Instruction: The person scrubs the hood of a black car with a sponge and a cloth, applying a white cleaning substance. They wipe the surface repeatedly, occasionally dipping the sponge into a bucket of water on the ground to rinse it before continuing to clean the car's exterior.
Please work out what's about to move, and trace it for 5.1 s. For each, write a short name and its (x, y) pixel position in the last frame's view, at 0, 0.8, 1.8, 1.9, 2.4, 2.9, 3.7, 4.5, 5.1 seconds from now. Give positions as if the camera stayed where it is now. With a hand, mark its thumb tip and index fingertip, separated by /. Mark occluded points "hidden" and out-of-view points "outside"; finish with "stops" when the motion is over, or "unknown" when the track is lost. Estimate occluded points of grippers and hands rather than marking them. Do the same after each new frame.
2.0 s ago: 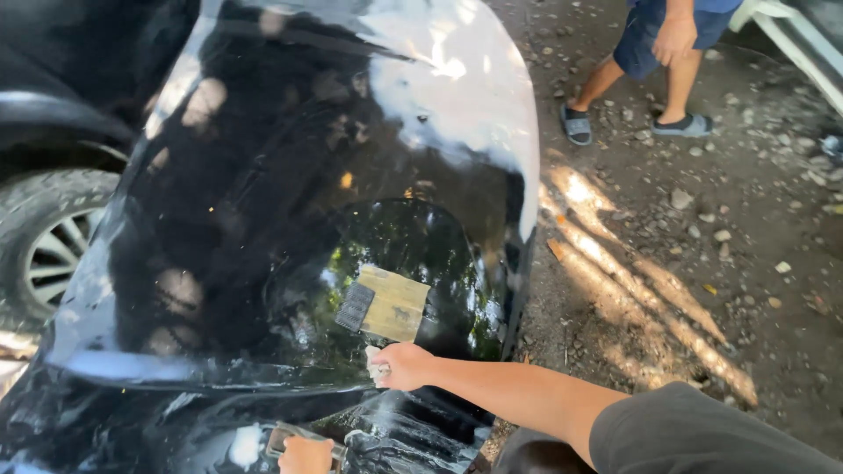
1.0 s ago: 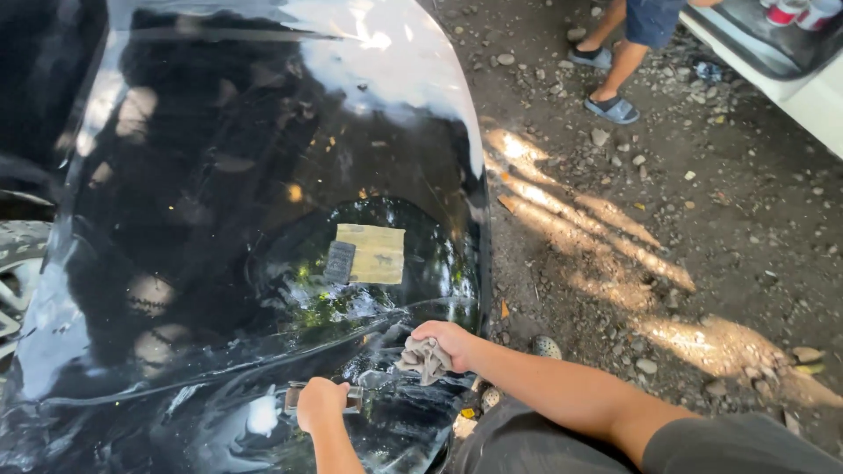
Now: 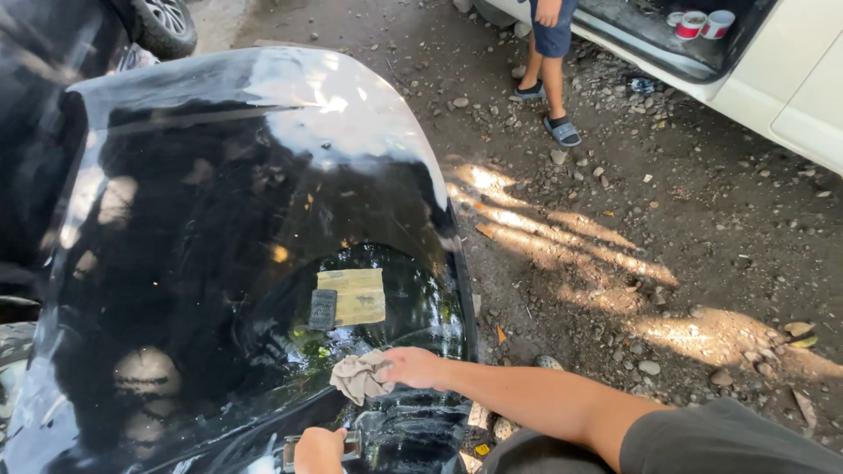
crumpled beige cloth: (361, 375) (339, 323) stops
brown sanding block wrapped in sandpaper: (323, 449) (324, 449) (319, 433) (318, 434) (312, 383) (307, 374) (262, 397) stops
left hand: (344, 429)/(328, 440) (344, 429)/(328, 441) (340, 419)/(323, 431) (338, 420)/(320, 432) (338, 367)/(319, 376) (337, 359)/(311, 369) (375, 354)/(350, 347) (406, 334)/(399, 330) (394, 366)/(393, 360)
right hand: (383, 368)/(387, 346) (427, 421)/(409, 394) (424, 409)/(407, 381) (423, 409)/(407, 382) (407, 320)/(394, 303) (407, 318)/(389, 305) (412, 316)/(396, 300) (424, 331)/(412, 317) (421, 351)/(402, 336)

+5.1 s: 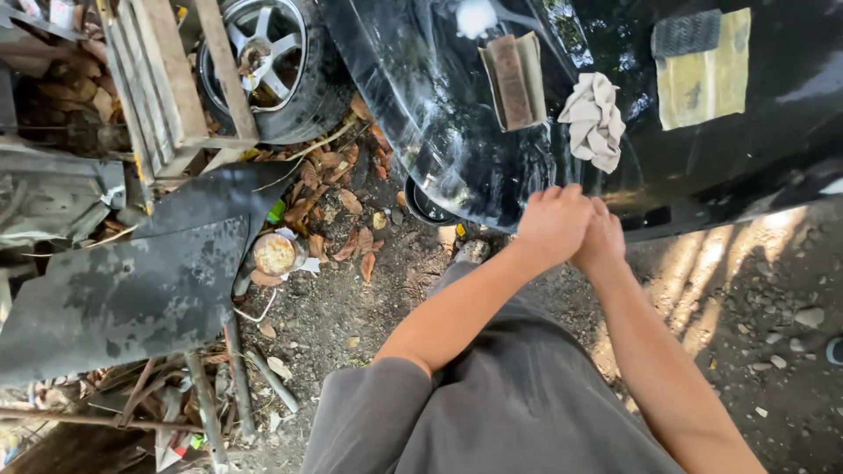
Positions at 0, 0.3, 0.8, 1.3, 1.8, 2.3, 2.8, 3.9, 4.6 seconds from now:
brown sanding block wrapped in sandpaper: (514, 82) (514, 82) (514, 82) (628, 208) (588, 235) (602, 263) (609, 277) (616, 268) (612, 266)
left hand: (578, 225)/(580, 221) (556, 213)/(558, 211) (570, 242)/(563, 226) (548, 216)/(553, 180) (530, 223)/(532, 179) (528, 257)/(546, 214) (549, 228)/(563, 178) (544, 195)/(551, 140) (549, 196)/(556, 140)
right hand: (565, 237)/(569, 211) (539, 237)/(543, 214) (549, 223)/(567, 181) (561, 246)/(625, 193) (552, 252)/(588, 237) (559, 270)/(591, 253) (563, 280)/(595, 266) (564, 278)/(597, 260) (562, 275)/(594, 258)

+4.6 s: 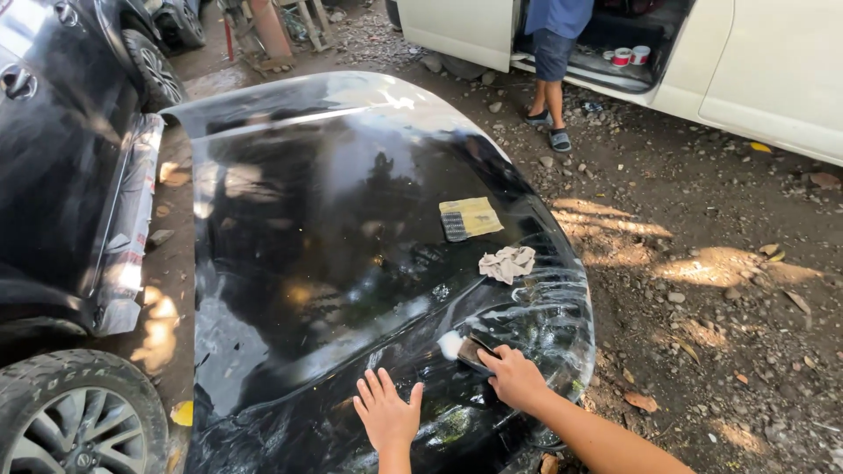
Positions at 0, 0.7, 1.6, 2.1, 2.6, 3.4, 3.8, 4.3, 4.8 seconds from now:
brown sanding block wrapped in sandpaper: (478, 355) (480, 350) (480, 352) (480, 354) (494, 340) (515, 335) (447, 329) (452, 320) (432, 331)
left hand: (419, 384)/(377, 369) (423, 383)/(382, 368) (419, 382)/(380, 368) (418, 381)/(379, 364) (424, 368)/(382, 349) (444, 344)/(408, 322) (371, 360)/(329, 350) stops
right hand: (492, 382)/(480, 352) (494, 376)/(482, 347) (490, 377)/(481, 347) (489, 381)/(481, 350) (497, 359)/(497, 331) (511, 349)/(511, 322) (454, 339)/(444, 317) (444, 340)/(431, 323) (440, 343)/(432, 321)

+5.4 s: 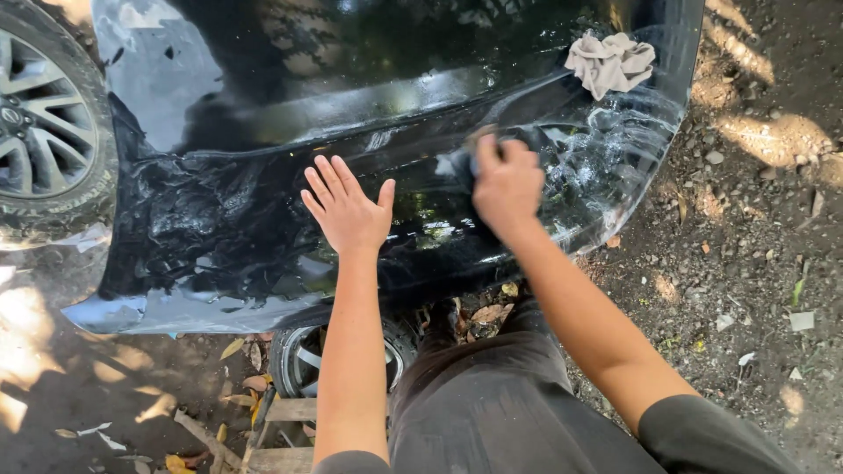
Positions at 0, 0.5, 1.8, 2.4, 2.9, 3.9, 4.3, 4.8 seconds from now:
brown sanding block wrapped in sandpaper: (487, 153) (487, 154) (443, 169) (416, 173) (408, 172) (386, 177) (406, 187) (412, 202)
left hand: (389, 181)/(331, 157) (389, 181)/(330, 155) (369, 180)/(306, 172) (356, 179)/(295, 185) (349, 184)/(289, 191) (330, 195)/(277, 207) (333, 201)/(281, 214) (330, 202)/(278, 216)
right hand: (494, 167)/(496, 136) (489, 175)/(477, 150) (465, 185)/(447, 159) (448, 189)/(420, 169) (437, 179)/(408, 160) (417, 189)/(389, 169) (427, 191)/(398, 172) (435, 210)/(406, 190)

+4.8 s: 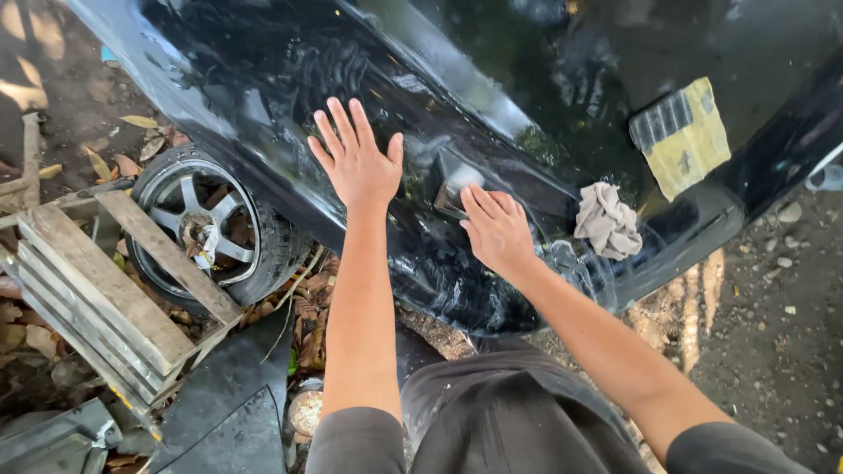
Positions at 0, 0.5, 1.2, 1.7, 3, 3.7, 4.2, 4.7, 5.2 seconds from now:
brown sanding block wrapped in sandpaper: (456, 199) (449, 157) (485, 167) (457, 153) (472, 156) (464, 205) (440, 174) (450, 221) (444, 192)
right hand: (464, 222)/(462, 186) (460, 195)/(459, 159) (485, 191)/(488, 159) (465, 181)/(464, 146) (484, 183)/(477, 148) (473, 225)/(467, 193) (452, 207)/(451, 172) (462, 241)/(460, 206) (451, 218)/(450, 182)

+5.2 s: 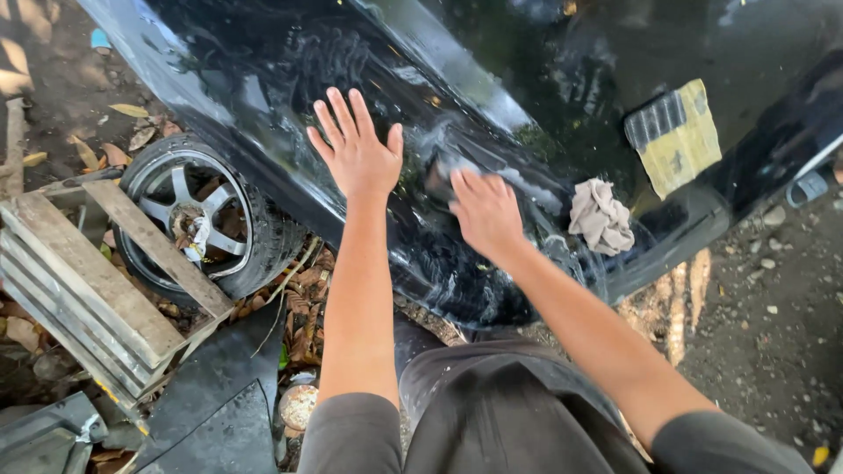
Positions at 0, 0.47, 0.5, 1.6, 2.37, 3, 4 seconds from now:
brown sanding block wrapped in sandpaper: (445, 180) (445, 162) (446, 168) (520, 230) (518, 210) (525, 212) (534, 200)
left hand: (395, 124)/(350, 88) (395, 127)/(348, 91) (394, 127)/(348, 91) (409, 128)/(364, 86) (404, 139)/(373, 93) (415, 168)/(397, 117) (429, 154)/(411, 99)
right hand: (452, 207)/(451, 171) (456, 198)/(456, 163) (457, 198)/(456, 163) (515, 245)/(539, 209) (508, 230)/(536, 197) (513, 233)/(541, 201) (521, 222)/(547, 189)

